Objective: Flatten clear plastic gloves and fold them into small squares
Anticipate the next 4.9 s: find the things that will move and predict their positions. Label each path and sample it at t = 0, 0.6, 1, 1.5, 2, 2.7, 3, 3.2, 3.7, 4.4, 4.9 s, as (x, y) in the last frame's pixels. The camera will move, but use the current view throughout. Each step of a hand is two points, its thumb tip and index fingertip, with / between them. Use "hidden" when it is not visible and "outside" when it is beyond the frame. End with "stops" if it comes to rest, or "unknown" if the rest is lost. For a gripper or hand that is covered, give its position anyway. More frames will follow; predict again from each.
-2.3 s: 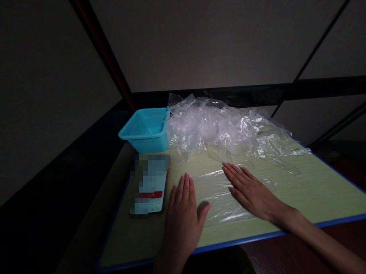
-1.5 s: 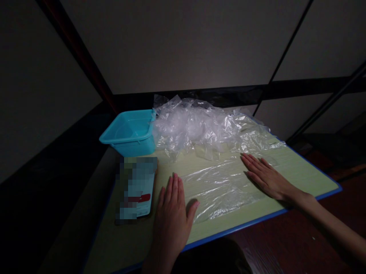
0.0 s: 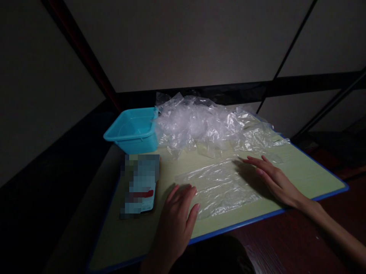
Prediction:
clear plastic glove: (220, 187) (218, 205) (214, 210) (206, 203) (206, 197) (211, 201) (212, 205) (212, 202) (212, 199) (214, 202) (214, 205)
left hand: (194, 203)/(200, 191) (213, 230)/(217, 215) (218, 252)/(225, 237) (185, 201)/(190, 186) (184, 191)/(189, 178) (190, 194)/(198, 181) (215, 186)/(227, 181) (215, 181)/(222, 180) (223, 187)/(229, 177) (231, 191)/(231, 173) (231, 193)/(232, 173)
right hand: (255, 171)/(243, 160) (229, 179)/(218, 168) (205, 190)/(194, 177) (208, 152)/(203, 148) (215, 155)/(210, 156) (218, 173)/(206, 154) (221, 170)/(206, 155) (223, 169)/(208, 154) (227, 160)/(212, 150) (225, 160)/(211, 153) (216, 166)/(215, 152)

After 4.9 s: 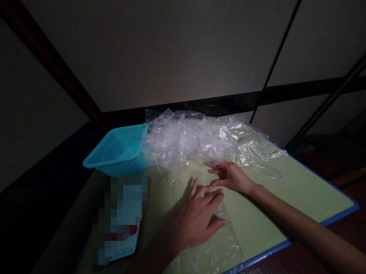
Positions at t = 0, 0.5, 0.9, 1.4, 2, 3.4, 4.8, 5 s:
clear plastic glove: (209, 240) (207, 238) (209, 239) (209, 240) (209, 238) (212, 241) (203, 249) (203, 249)
left hand: (228, 224)/(228, 197) (228, 225)/(228, 196) (226, 222)/(226, 196) (225, 219)/(226, 194) (223, 218)/(225, 195) (185, 188)/(211, 202) (186, 207)/(209, 209) (209, 230)/(217, 203)
right hand: (210, 186)/(209, 169) (208, 172)/(208, 161) (209, 177)/(208, 164) (209, 178)/(208, 164) (207, 177)/(207, 159) (222, 172)/(214, 172) (228, 198)/(216, 196) (237, 238)/(215, 212)

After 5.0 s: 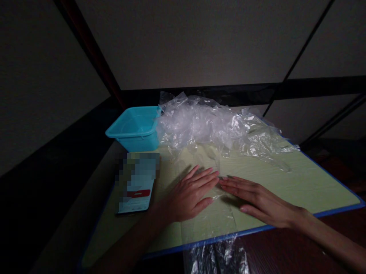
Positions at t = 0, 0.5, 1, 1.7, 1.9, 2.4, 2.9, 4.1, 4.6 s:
left hand: (214, 201)/(222, 181) (213, 207)/(220, 183) (214, 214)/(218, 184) (188, 182)/(206, 200) (193, 187)/(206, 200) (191, 188)/(204, 200) (190, 185)/(204, 198) (183, 186)/(201, 198) (171, 194)/(194, 201)
right hand: (239, 210)/(220, 187) (237, 227)/(218, 195) (250, 244)/(225, 205) (216, 184)/(217, 204) (213, 184)/(215, 203) (213, 187)/(216, 204) (212, 188)/(216, 204) (211, 191)/(215, 205) (246, 260)/(214, 204)

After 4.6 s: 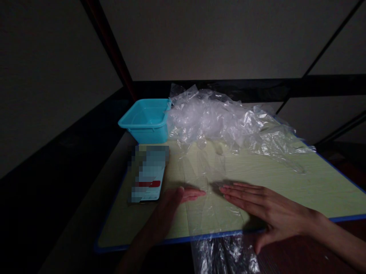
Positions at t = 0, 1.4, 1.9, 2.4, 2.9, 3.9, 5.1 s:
clear plastic glove: (214, 209) (211, 208) (212, 209) (213, 209) (216, 212) (210, 184) (209, 182)
left hand: (183, 186)/(203, 195) (185, 227)/(202, 212) (192, 228)/(203, 215) (191, 227)/(203, 217) (190, 230)/(205, 220) (194, 187)/(193, 190) (191, 201)/(174, 171)
right hand: (256, 256)/(224, 199) (241, 229)/(224, 207) (243, 224)/(227, 206) (246, 230)/(231, 216) (250, 220)/(230, 209) (226, 181)/(227, 186) (229, 182)/(231, 171)

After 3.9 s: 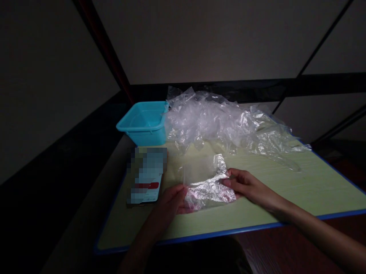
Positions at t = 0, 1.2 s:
left hand: (191, 188)/(191, 190) (189, 202)/(172, 172)
right hand: (222, 181)/(224, 185) (226, 182)/(228, 171)

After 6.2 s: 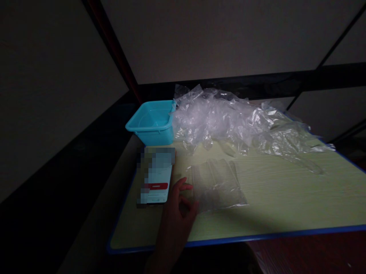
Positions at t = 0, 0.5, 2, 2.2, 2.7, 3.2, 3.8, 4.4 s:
left hand: (194, 199)/(187, 180) (205, 192)/(207, 177) (215, 188)/(206, 170) (213, 190)/(208, 168) (193, 216)/(206, 201) (195, 219)/(209, 206) (196, 220)/(209, 206) (194, 210)/(202, 210)

